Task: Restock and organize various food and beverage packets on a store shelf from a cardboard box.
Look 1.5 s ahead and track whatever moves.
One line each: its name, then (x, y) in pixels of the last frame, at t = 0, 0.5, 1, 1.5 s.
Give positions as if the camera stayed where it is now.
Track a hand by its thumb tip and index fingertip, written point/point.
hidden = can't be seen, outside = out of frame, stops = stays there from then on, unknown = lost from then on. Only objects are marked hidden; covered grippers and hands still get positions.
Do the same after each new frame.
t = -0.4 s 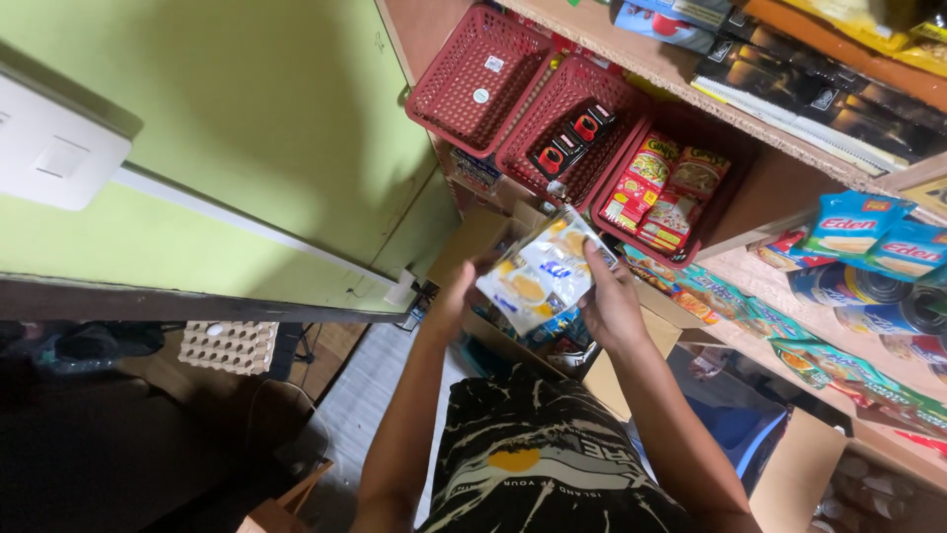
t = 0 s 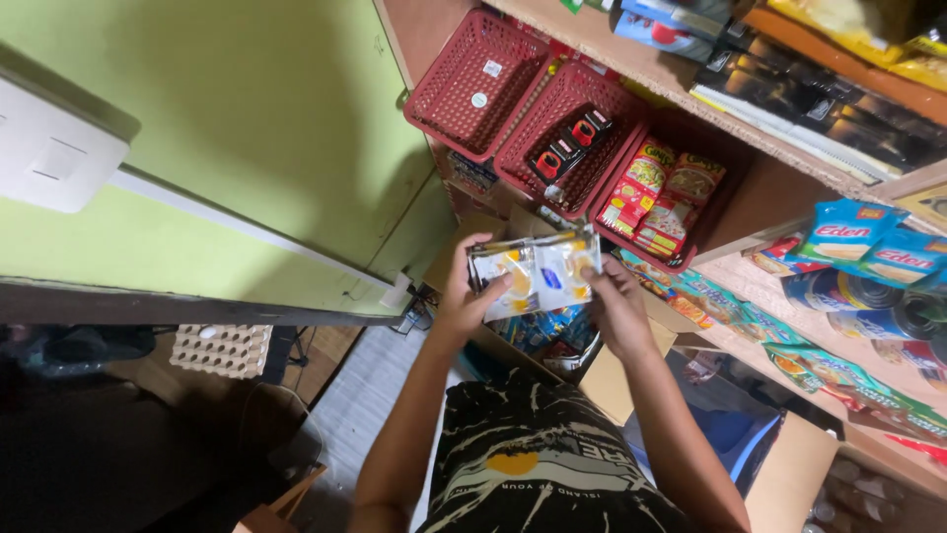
left hand: (511, 282)/(494, 241) (530, 322)/(548, 259) (538, 294)/(508, 243) (531, 275)/(511, 216)
right hand: (585, 272)/(582, 256) (527, 326)/(525, 300) (558, 256)/(561, 244) (605, 244)/(570, 224)

